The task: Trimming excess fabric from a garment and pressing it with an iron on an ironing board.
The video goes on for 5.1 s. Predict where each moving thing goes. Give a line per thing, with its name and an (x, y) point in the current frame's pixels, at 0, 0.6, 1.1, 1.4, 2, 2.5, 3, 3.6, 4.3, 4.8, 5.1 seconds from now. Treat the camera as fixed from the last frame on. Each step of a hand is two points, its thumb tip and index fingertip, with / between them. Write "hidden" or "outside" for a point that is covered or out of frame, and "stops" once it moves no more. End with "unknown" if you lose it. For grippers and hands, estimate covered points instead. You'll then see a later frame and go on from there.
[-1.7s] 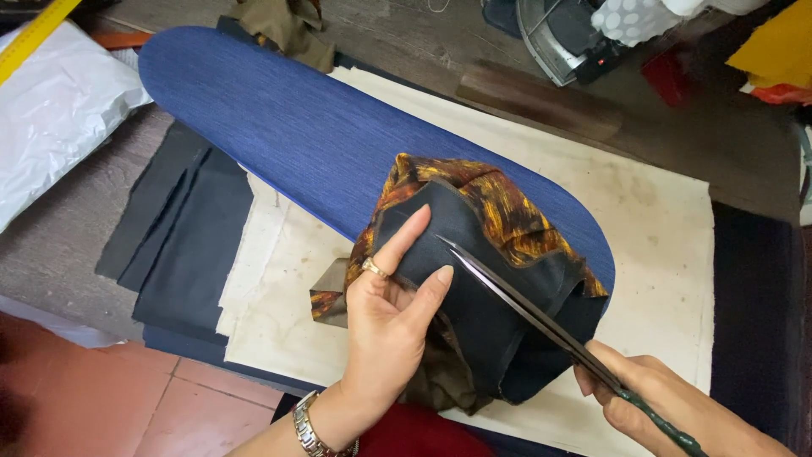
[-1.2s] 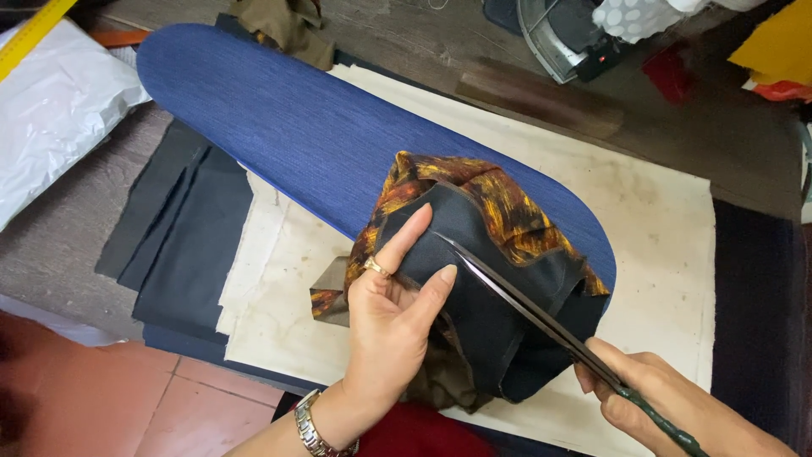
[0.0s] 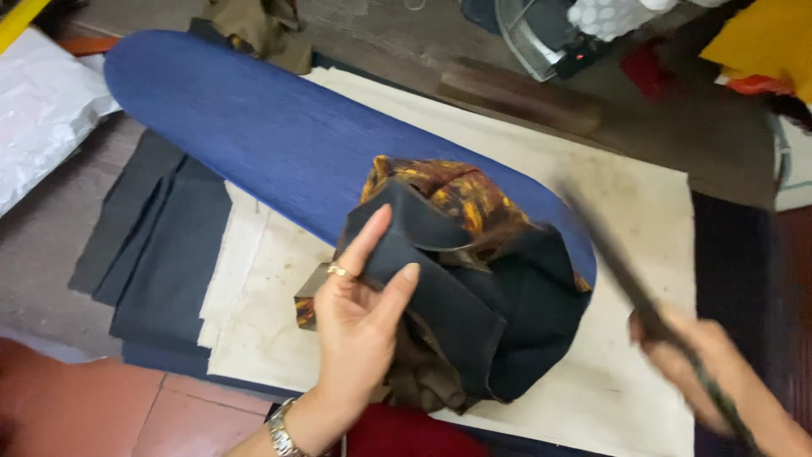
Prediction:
green-handled tailor scissors: (644, 308) (638, 261) (659, 255) (649, 255) stops
orange patterned garment with black lining: (450, 279) (475, 281) (485, 283) (493, 282) (414, 316) (392, 271) (468, 299) (500, 294) (525, 289) (493, 274) (491, 281)
left hand: (414, 269)/(387, 212) (414, 265)/(397, 208) (419, 251)/(411, 199) (477, 214)/(543, 201) (235, 167)/(262, 92) unknown
right hand: (651, 343)/(637, 345) (626, 285)/(647, 267) (648, 275)/(676, 260) (576, 316)/(527, 211) (529, 314)/(514, 281) outside (588, 250)/(590, 254) (594, 260)/(591, 236) (641, 245)/(617, 245) (609, 262)/(601, 241) (586, 254)/(594, 259)

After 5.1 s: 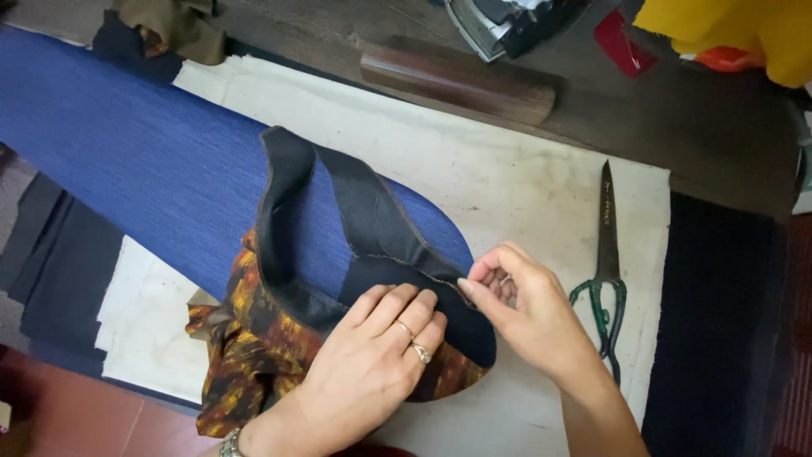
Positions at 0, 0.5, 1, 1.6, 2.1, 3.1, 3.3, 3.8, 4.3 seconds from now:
left hand: (427, 339)/(440, 317) (440, 339)/(462, 299) (438, 344)/(465, 310) (437, 347)/(465, 311) (427, 339)/(452, 289) (435, 346)/(444, 285) (434, 346)/(447, 283) (438, 347)/(456, 289) (452, 348)/(466, 293)
right hand: (464, 282)/(473, 288) (466, 271)/(475, 280) (470, 287)/(467, 281) (463, 292)/(465, 281) (466, 290)/(472, 286) (474, 297)/(473, 293) (475, 300)/(474, 295) (482, 302)/(475, 294) (525, 289)/(514, 287)

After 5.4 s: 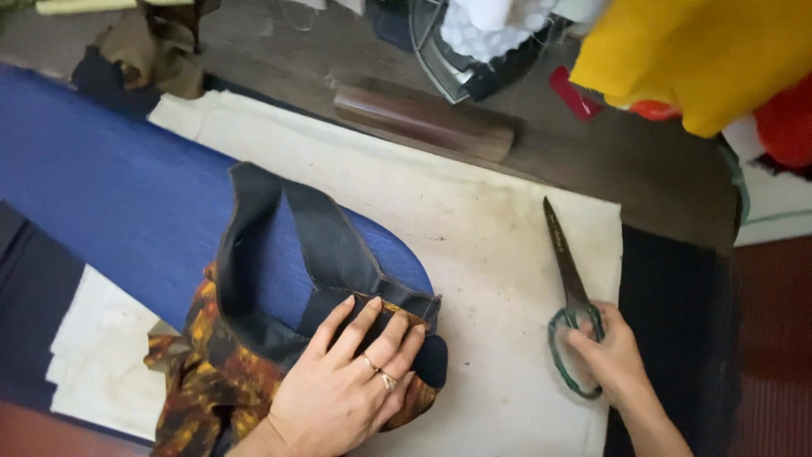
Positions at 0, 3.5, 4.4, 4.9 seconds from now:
green-handled tailor scissors: (575, 298) (434, 242) stops
orange patterned garment with black lining: (277, 349) (256, 333) (254, 353) (251, 351)
steam iron with red knob: (463, 63) (478, 98) (560, 337) (577, 361)
left hand: (409, 383)/(423, 330) (399, 352)/(413, 323) (388, 385)/(390, 346) (397, 374)/(406, 316)
right hand: (569, 333)/(582, 311) (450, 36)/(454, 39) (586, 324)/(570, 317) (601, 377)/(609, 349)

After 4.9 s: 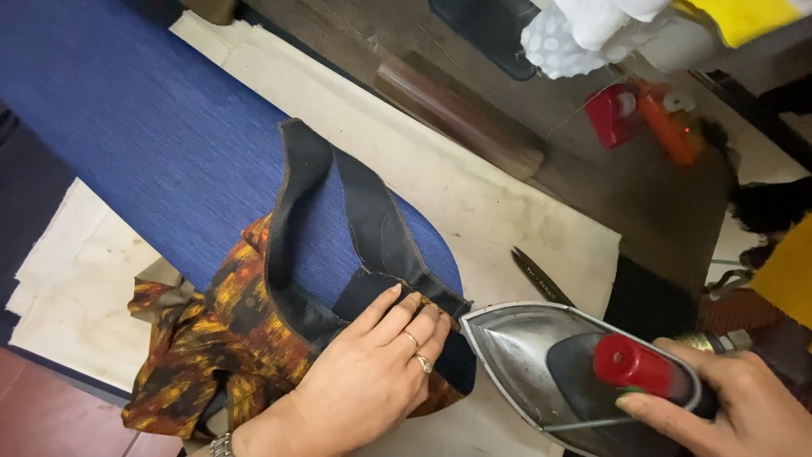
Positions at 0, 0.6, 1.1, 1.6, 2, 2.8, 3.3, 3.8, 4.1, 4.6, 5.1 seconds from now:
orange patterned garment with black lining: (292, 328) (295, 324) (293, 323) (262, 310) (276, 264) (331, 339) (312, 330) (304, 310) (304, 315) stops
steam iron with red knob: (584, 381) (566, 365) (549, 353) (522, 345) (519, 363) (517, 390) (512, 374) (501, 396) (451, 407) (426, 401) (392, 375)
left hand: (433, 373)/(451, 318) (432, 377)/(451, 325) (411, 368)/(428, 313) (383, 320)/(396, 270) (372, 317)/(395, 270) (650, 198)/(661, 213) (346, 290)/(371, 233) (350, 261)/(382, 212) (381, 209)/(379, 194) (399, 189)/(392, 172) (417, 189)/(409, 171)
right hand: (616, 403)/(623, 377) (603, 404)/(609, 355) (583, 392)/(598, 348) (555, 379)/(577, 328) (537, 377)/(587, 373) (536, 381)/(545, 372) (531, 369)/(564, 348) (531, 333)/(568, 400) (497, 369)/(533, 444) (468, 369)/(493, 445) (419, 347)/(463, 418)

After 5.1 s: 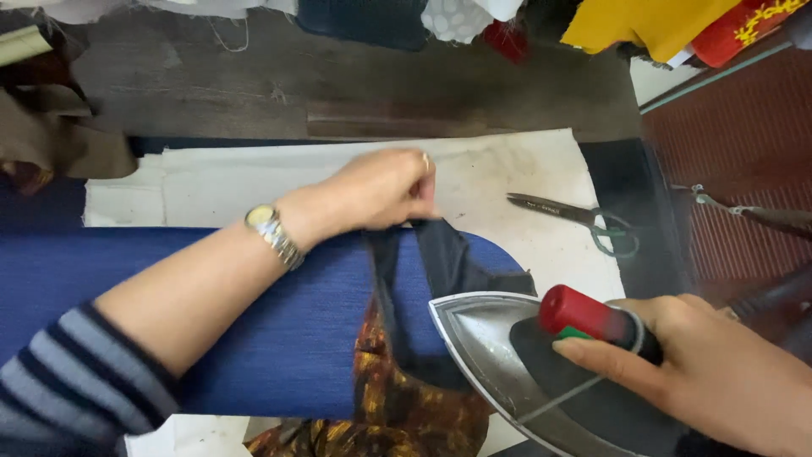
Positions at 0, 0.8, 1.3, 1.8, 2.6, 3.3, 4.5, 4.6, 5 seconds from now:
steam iron with red knob: (552, 378) (541, 365) (579, 378) (705, 391) (705, 242) (512, 156) (536, 171) stops
dark wooden clapper block: (397, 119) (399, 117) (360, 118) (348, 357) (498, 321) (507, 300) (255, 280) (252, 281) (274, 317)
left hand: (438, 217)/(421, 206) (385, 140)/(395, 95) (365, 177)/(339, 88) (355, 392)/(353, 318) (489, 355)/(507, 278) (494, 324)/(505, 268) (269, 320)/(194, 253) (264, 322)/(180, 254) (383, 304)/(342, 302)
right hand: (556, 346)/(626, 373) (550, 368)/(605, 382) (576, 331)/(633, 364) (682, 322)/(802, 335) (696, 196)/(769, 227) (478, 125)/(519, 132) (592, 308)/(567, 299) (595, 304)/(570, 297) (582, 295)/(559, 282)

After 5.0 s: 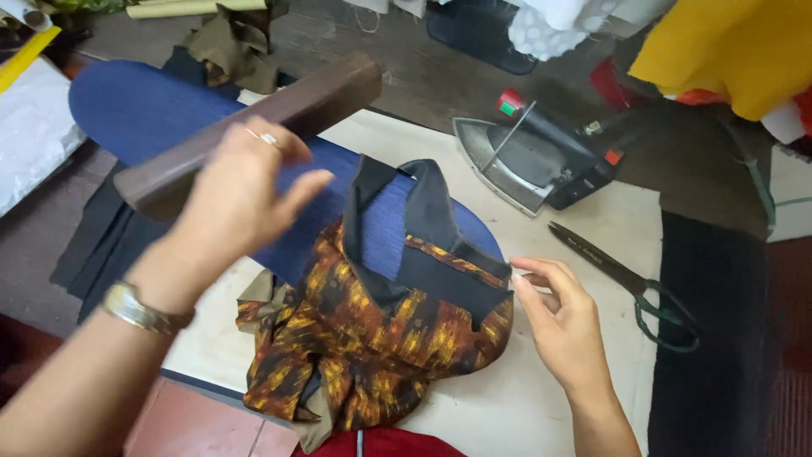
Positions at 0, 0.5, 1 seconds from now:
left hand: (329, 180)/(303, 166) (333, 231)/(316, 240) (295, 252)/(286, 246)
right hand: (521, 280)/(509, 265) (503, 279)/(506, 280) (514, 283)/(502, 273)

